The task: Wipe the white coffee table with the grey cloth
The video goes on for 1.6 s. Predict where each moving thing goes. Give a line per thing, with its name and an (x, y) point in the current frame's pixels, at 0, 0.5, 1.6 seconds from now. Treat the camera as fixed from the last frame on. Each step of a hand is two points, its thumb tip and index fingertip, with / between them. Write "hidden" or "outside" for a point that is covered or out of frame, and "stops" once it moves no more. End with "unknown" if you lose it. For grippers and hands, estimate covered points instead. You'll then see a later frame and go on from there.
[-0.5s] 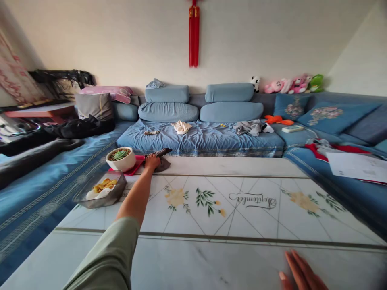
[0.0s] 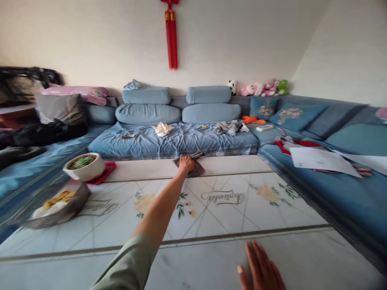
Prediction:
grey cloth: (191, 165) (266, 222) (280, 248)
left hand: (191, 160)/(189, 159) (265, 225)/(273, 212) (275, 246)/(280, 228)
right hand: (239, 268)/(247, 245) (242, 272)/(253, 253) unknown

